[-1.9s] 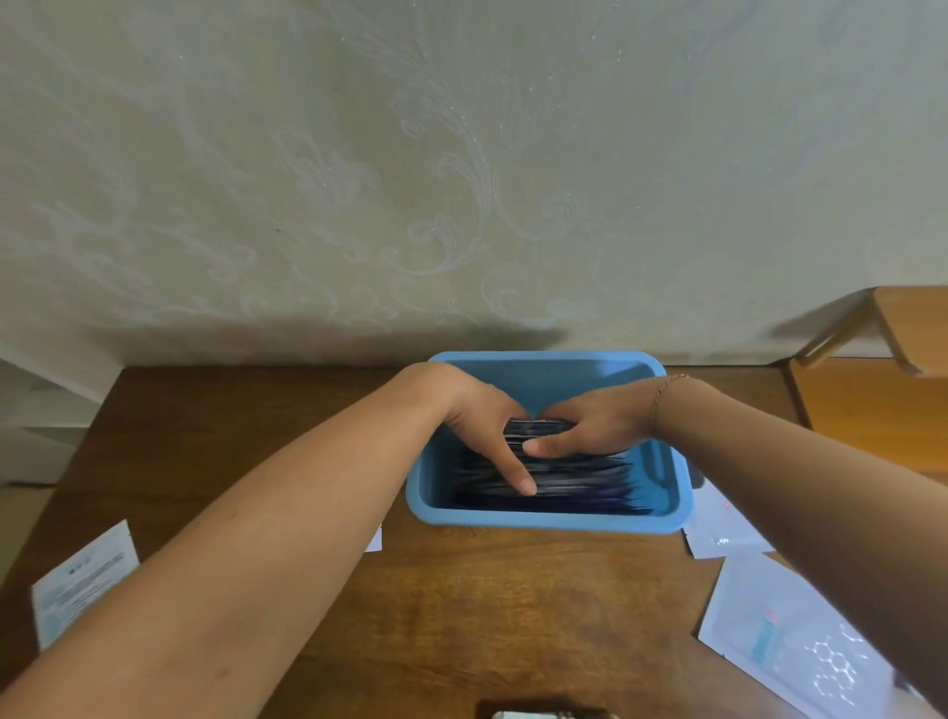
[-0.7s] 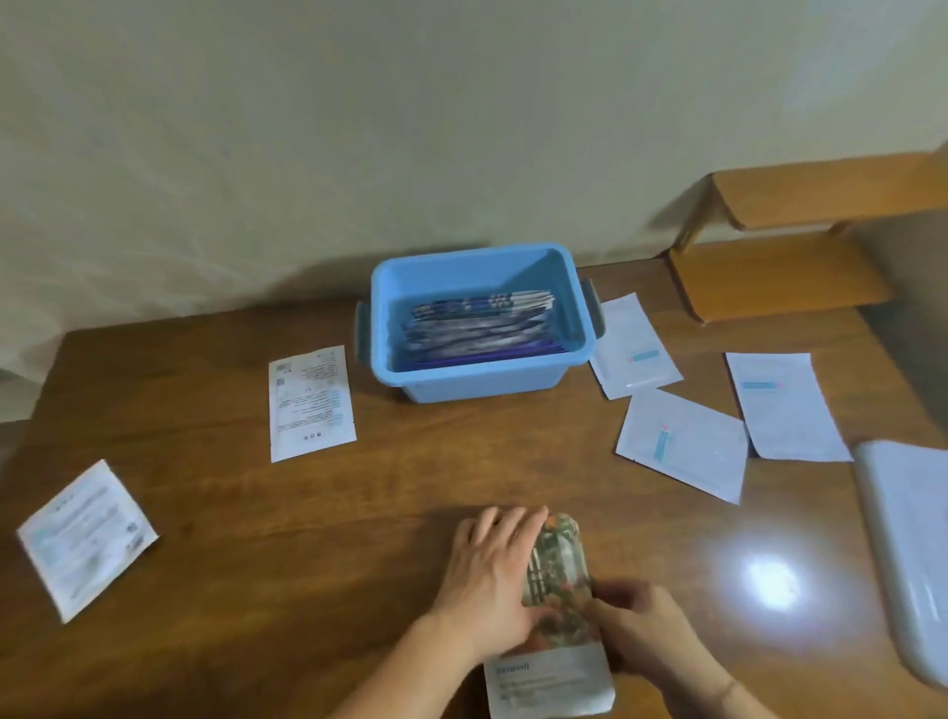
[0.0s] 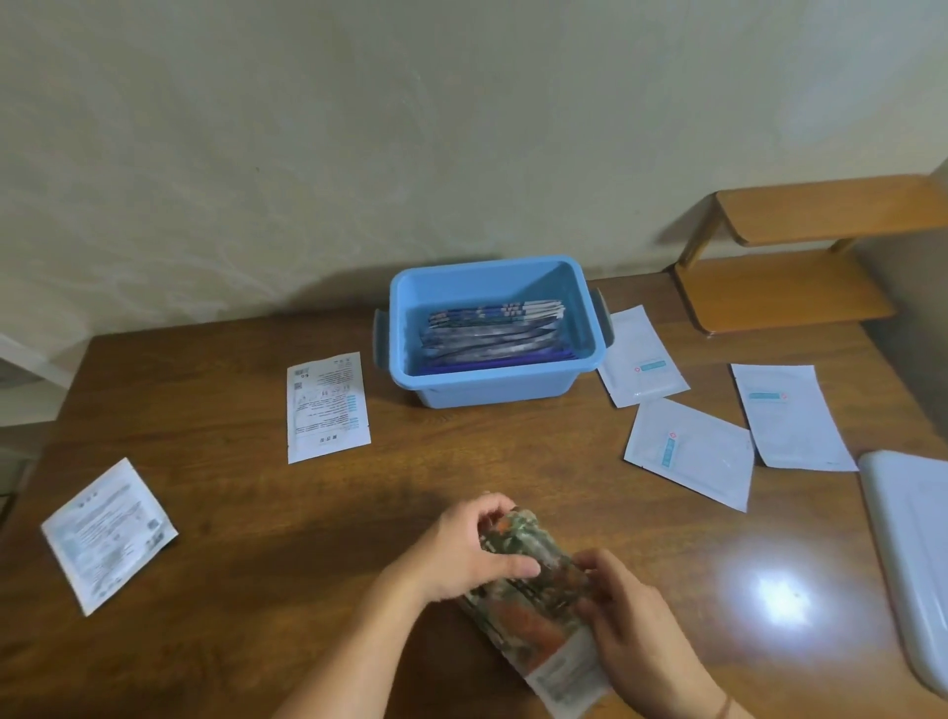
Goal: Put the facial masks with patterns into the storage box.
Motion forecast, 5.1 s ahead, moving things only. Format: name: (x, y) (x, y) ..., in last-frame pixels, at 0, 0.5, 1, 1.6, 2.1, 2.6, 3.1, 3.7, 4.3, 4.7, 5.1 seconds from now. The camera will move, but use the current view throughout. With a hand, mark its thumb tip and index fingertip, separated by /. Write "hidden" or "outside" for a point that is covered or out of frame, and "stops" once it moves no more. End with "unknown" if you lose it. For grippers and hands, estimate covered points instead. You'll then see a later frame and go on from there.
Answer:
stack of green and orange patterned facial masks: (536, 611) (525, 533) (509, 337) (483, 263) (482, 291) (482, 298) (514, 288) (506, 301) (507, 306) (499, 298) (491, 298)
left hand: (546, 569)/(530, 522) (526, 554)/(516, 522) (500, 373)/(511, 338) (465, 295)/(466, 276) (493, 342)/(480, 314) (485, 348)/(491, 322) (517, 331)/(530, 314) (529, 341)/(536, 320) (527, 345)/(527, 325) (515, 333)/(515, 285) (499, 335)/(498, 276)
right hand: (576, 603)/(566, 568) (565, 559)/(541, 533) (562, 342)/(553, 343) (501, 269)/(491, 260) (477, 308)/(478, 295) (491, 339)/(485, 307) (498, 398)/(507, 292) (508, 374)/(520, 300) (507, 371)/(530, 302) (501, 381)/(524, 297) (489, 366)/(520, 297)

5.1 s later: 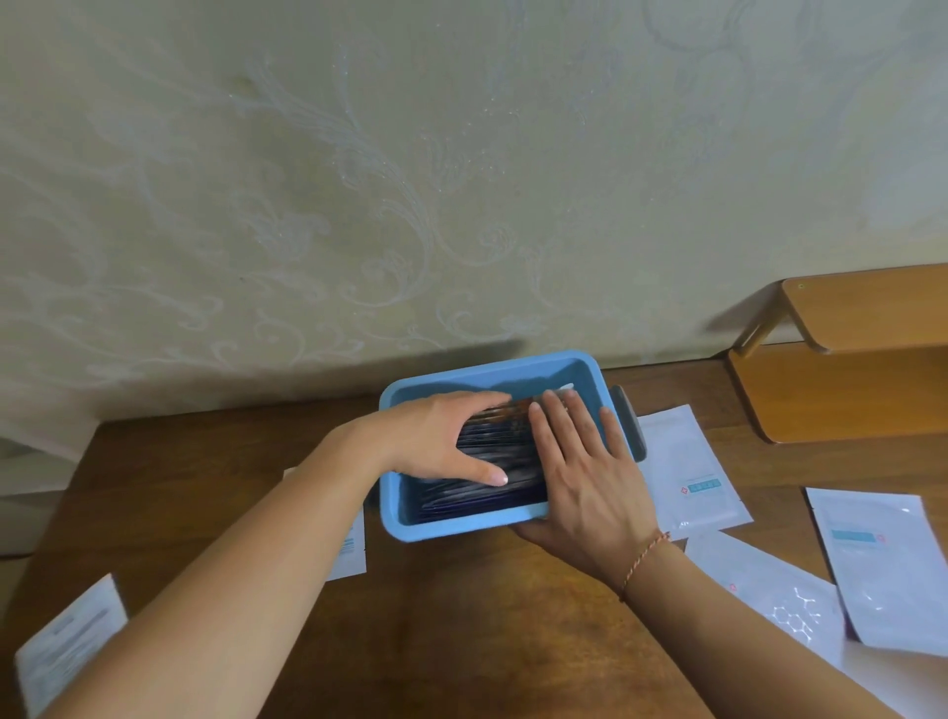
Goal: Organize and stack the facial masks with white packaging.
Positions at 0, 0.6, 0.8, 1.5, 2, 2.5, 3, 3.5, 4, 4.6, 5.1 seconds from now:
stack of green and orange patterned facial masks: (504, 412) (495, 393) stops
white facial mask packet: (770, 596) (750, 601) (736, 608) outside outside outside outside hidden hidden hidden hidden
white facial mask packet: (884, 568) (884, 568) (884, 568) (884, 568) (891, 574) outside (746, 684) (561, 718) (547, 710) stops
white facial mask packet: (689, 473) (689, 473) (689, 473) (689, 473) (689, 473) (689, 473) (689, 473) (689, 473) (689, 473) (680, 490) (756, 628)
left hand: (509, 475)/(512, 389) (540, 564)/(549, 559) (572, 624)/(583, 623) outside outside outside (761, 699)/(758, 702) outside (556, 684)/(554, 677) (680, 595)/(671, 533) (722, 656)/(714, 579)
right hand: (497, 510)/(538, 413) (744, 618)/(735, 603) (738, 631)/(716, 603) outside (811, 663)/(827, 650) outside outside outside outside (730, 523)/(750, 515) (819, 585)/(802, 563)

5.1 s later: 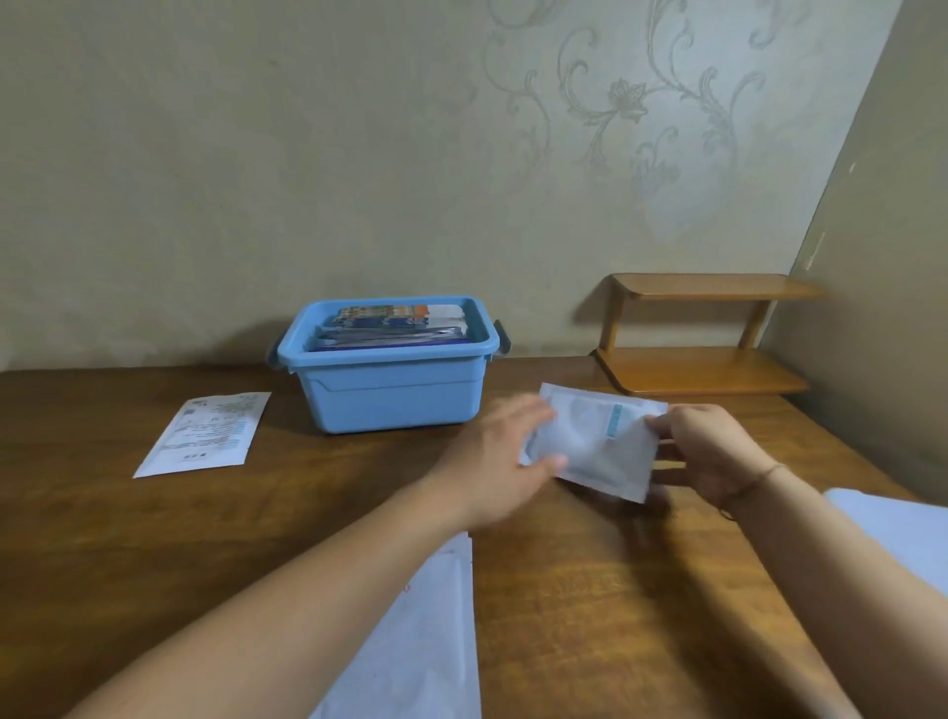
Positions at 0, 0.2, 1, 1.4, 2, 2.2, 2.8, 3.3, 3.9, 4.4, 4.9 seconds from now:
white facial mask packet: (595, 440) (621, 522) (380, 660) (359, 688) (359, 688) (359, 688) (359, 688) (359, 688) (359, 688) hidden hidden
white facial mask packet: (204, 433) (204, 433) (204, 433) (204, 433) (224, 446) (201, 482) (145, 691) (126, 621) (371, 570) (416, 624) (404, 602)
left hand: (564, 450)/(557, 399) (576, 434)/(563, 401) (343, 598)/(317, 515) (304, 516)/(299, 477) (241, 456)/(233, 439) (244, 506)/(223, 492) outside/(153, 713) outside/(93, 681) (318, 518)/(340, 509) (359, 559)/(360, 478) (37, 550)/(22, 490)
right hand: (648, 423)/(639, 424) (647, 434)/(624, 452) (432, 601)/(458, 536) (422, 560)/(444, 514) (333, 516)/(349, 480) (306, 540)/(325, 508) (182, 586)/(209, 586) (100, 534)/(103, 552) (413, 554)/(431, 489) (464, 601)/(459, 536) (339, 596)/(332, 542)

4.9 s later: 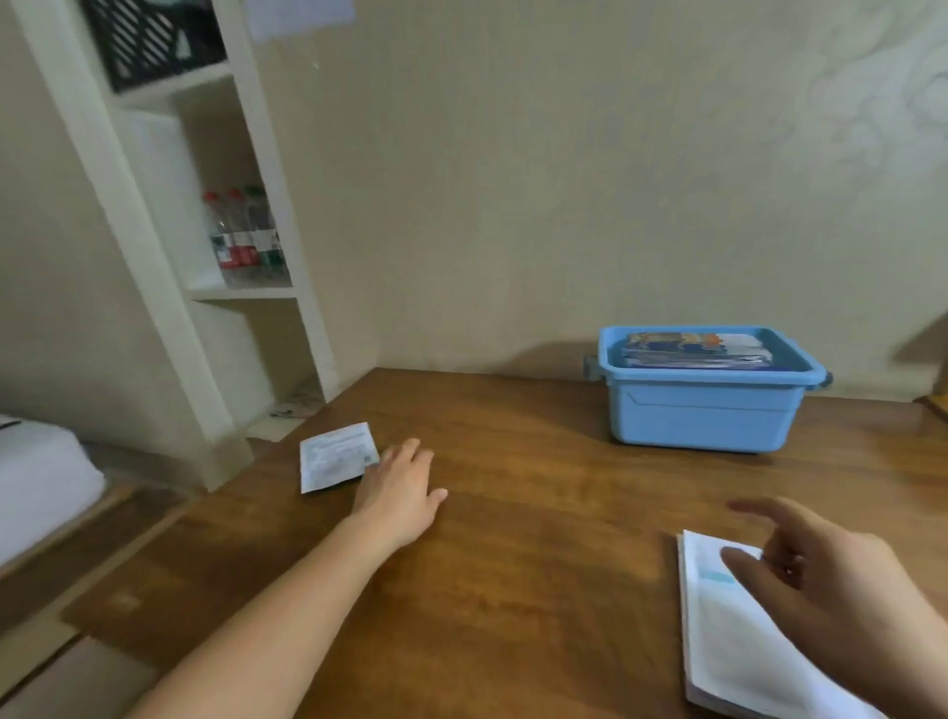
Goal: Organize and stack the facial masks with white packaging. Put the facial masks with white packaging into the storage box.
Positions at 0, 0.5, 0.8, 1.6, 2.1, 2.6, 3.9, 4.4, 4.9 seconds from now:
white facial mask packet: (338, 457) (352, 526) (364, 632) (419, 553) (714, 570) (776, 631) (765, 603) (728, 500) (763, 396)
left hand: (450, 483)/(434, 442) (379, 595)/(371, 535) outside/(363, 673) (365, 550)/(352, 537) (680, 629)/(667, 600) (762, 692)/(743, 661) (724, 574)/(721, 547) (679, 498)/(679, 461) (712, 402)/(707, 351)
right hand: (720, 565)/(713, 518) (415, 550)/(421, 523) (427, 548)/(411, 536) (450, 515)/(452, 509) (714, 498)/(719, 481) (762, 553)/(760, 530) (835, 621)/(809, 580) (757, 503)/(761, 460) (763, 439)/(770, 404)

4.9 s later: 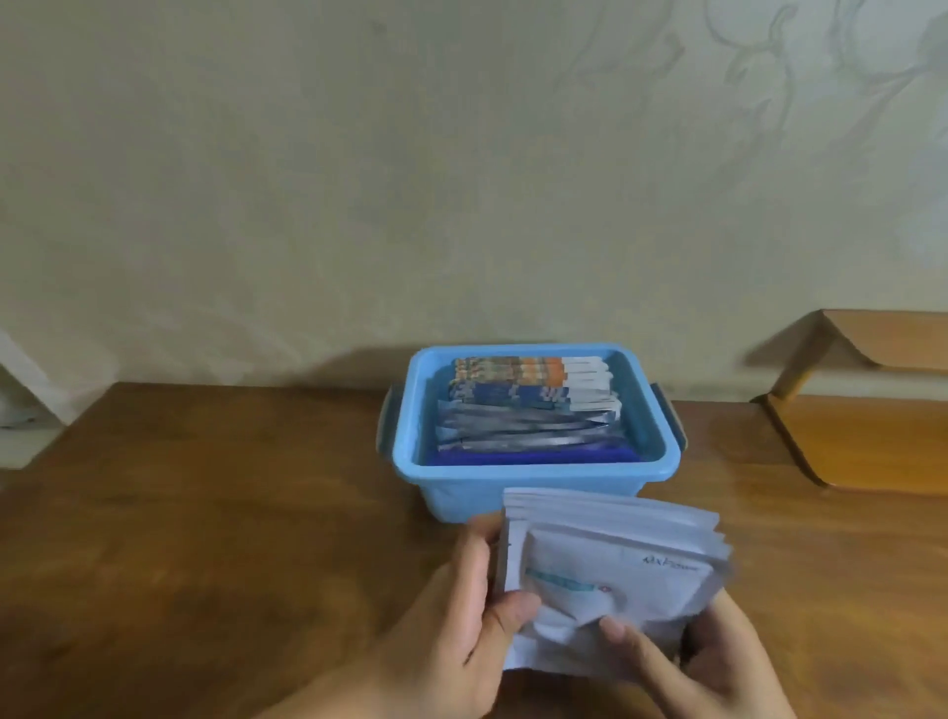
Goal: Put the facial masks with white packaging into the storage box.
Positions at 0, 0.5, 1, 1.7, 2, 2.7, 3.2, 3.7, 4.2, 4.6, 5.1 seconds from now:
stack of green and orange patterned facial masks: (530, 369) (530, 369) (530, 362) (525, 356) (523, 357) (523, 346) (520, 352) (531, 337) stops
white facial mask packet: (604, 584) (726, 331) (695, 291) (640, 281) (633, 295) (645, 295) (644, 272) (541, 398) (539, 404) (539, 414) (538, 425)
left hand: (533, 599)/(527, 517) (525, 447)/(525, 375) (521, 437)/(531, 453) (531, 449)/(528, 448) (523, 452)/(528, 445) (513, 445)/(529, 429) (500, 453)/(532, 436) (451, 427)/(484, 418) (503, 433)/(508, 414) (492, 444)/(500, 435) (505, 415)/(496, 441)
right hand: (600, 645)/(615, 560) (739, 387)/(742, 326) (717, 344)/(714, 286) (666, 328)/(657, 278) (664, 344)/(656, 288) (672, 340)/(661, 293) (669, 317)/(660, 274) (594, 421)/(577, 398) (609, 416)/(595, 412) (593, 445)/(576, 428) (595, 436)/(586, 444)

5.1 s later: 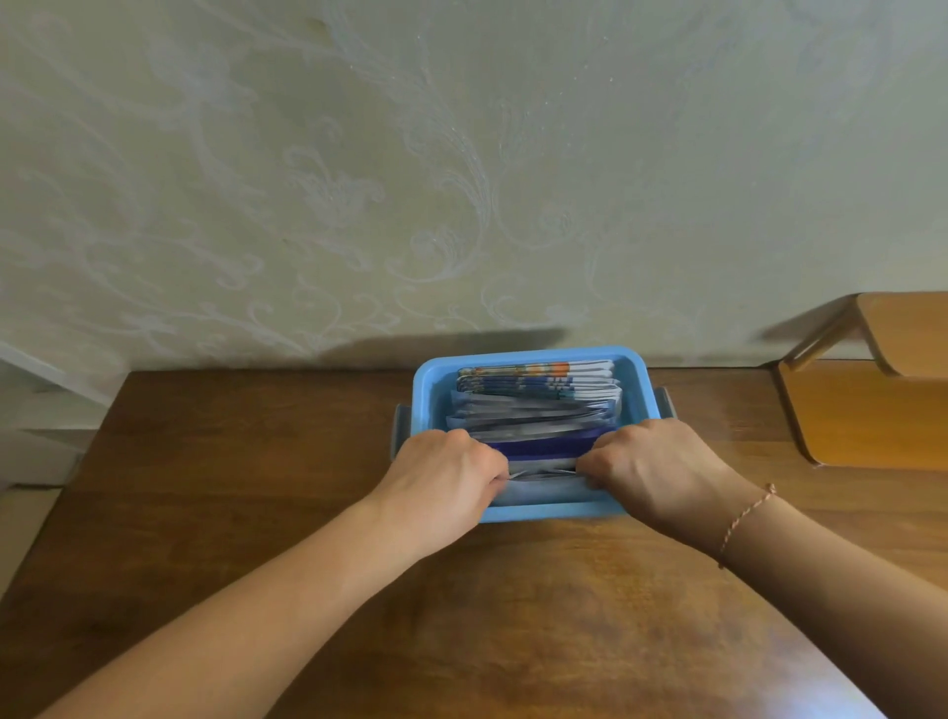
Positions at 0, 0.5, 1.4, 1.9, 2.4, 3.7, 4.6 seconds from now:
stack of green and orange patterned facial masks: (535, 372) (535, 372) (535, 370) (552, 382) stops
blue plastic storage box: (535, 436) (535, 436) (535, 436) (535, 436) (554, 445) stops
left hand: (510, 461)/(503, 477) (484, 427)/(495, 428) (456, 382)/(466, 388) (478, 370)/(496, 399) (479, 387)/(512, 415) (494, 385)/(519, 444) (531, 493)/(495, 500)
right hand: (597, 468)/(588, 474) (581, 437)/(585, 440) (602, 388)/(606, 367) (668, 408)/(670, 375) (676, 404)/(662, 374) (665, 408)/(661, 371) (664, 407)/(658, 372)

